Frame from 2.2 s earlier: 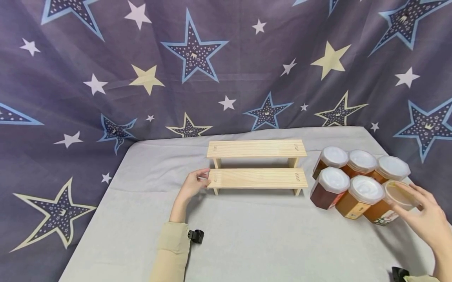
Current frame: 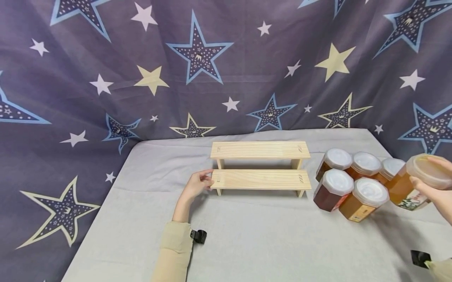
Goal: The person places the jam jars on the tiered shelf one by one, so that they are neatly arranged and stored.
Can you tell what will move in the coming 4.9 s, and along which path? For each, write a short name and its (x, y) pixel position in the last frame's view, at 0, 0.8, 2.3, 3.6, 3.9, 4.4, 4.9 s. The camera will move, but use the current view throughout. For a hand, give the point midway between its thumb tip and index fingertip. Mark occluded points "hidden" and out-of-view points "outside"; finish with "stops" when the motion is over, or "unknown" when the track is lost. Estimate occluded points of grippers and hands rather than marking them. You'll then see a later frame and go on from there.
amber jam jar with yellowish lid and floral label: (416, 183) (396, 164) (300, 141) (247, 137) (241, 137) (233, 135) (231, 135)
right hand: (415, 166) (397, 150) (294, 128) (237, 126) (229, 126) (221, 124) (219, 125)

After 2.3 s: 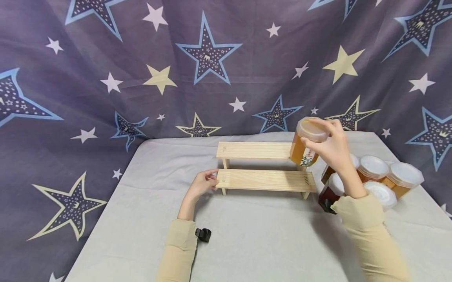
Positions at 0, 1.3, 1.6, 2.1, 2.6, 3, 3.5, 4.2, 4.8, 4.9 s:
amber jam jar with yellowish lid and floral label: (308, 143) (254, 137) (247, 137) (239, 136) stops
right hand: (302, 130) (244, 126) (236, 126) (228, 124) (227, 125) (233, 128) (247, 135) (267, 151) (293, 164) (297, 165)

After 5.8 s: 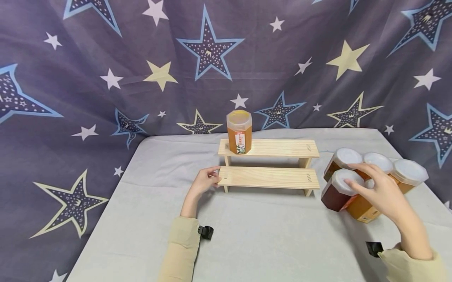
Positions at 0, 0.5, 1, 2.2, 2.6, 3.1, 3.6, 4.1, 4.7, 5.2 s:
amber jam jar with white lid and orange label: (367, 206) (367, 206) (367, 206) (367, 206) (367, 206) (372, 202) (376, 200) (383, 192) (389, 183) (391, 173)
right hand: (341, 173) (354, 182) (360, 185) (365, 188) (364, 188) (365, 188) (370, 187) (378, 180) (384, 170) (386, 159)

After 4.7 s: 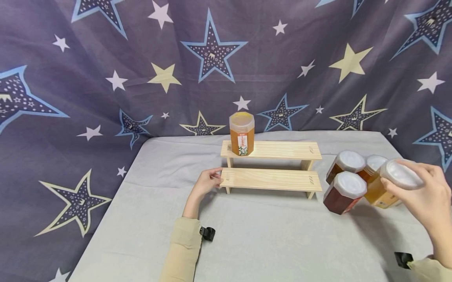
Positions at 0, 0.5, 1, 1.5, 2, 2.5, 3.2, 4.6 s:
amber jam jar with white lid and orange label: (392, 185) (394, 174) (387, 167) (365, 161) (339, 155) (316, 147) (296, 143) (270, 136)
right hand: (388, 172) (389, 161) (382, 154) (359, 146) (331, 140) (308, 134) (286, 129) (259, 123)

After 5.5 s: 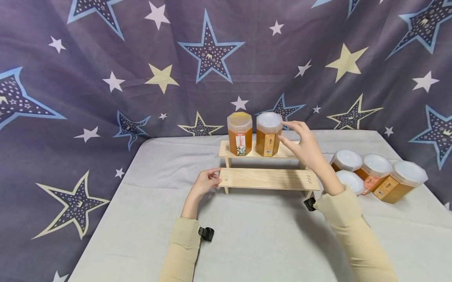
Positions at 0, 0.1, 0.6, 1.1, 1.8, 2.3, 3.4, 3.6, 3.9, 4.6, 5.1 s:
dark red jam jar with white lid: (347, 187) (347, 187) (347, 187) (347, 187) (347, 187) (347, 187) (339, 191) (339, 191) (338, 191) (337, 190) (338, 184)
right hand: (276, 130) (278, 134) (287, 145) (300, 158) (316, 170) (328, 175) (334, 180) (334, 180) (333, 180) (332, 179) (333, 172)

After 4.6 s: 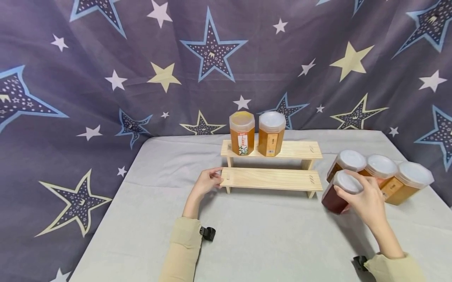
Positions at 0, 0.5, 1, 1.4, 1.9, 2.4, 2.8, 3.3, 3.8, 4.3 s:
dark red jam jar with white lid: (341, 193) (343, 187) (343, 177) (336, 170) (327, 159) (319, 150) (314, 143) (307, 138) (302, 135) (300, 134)
right hand: (335, 180) (336, 173) (338, 164) (330, 156) (320, 144) (312, 134) (307, 127) (300, 122) (295, 119) (292, 120)

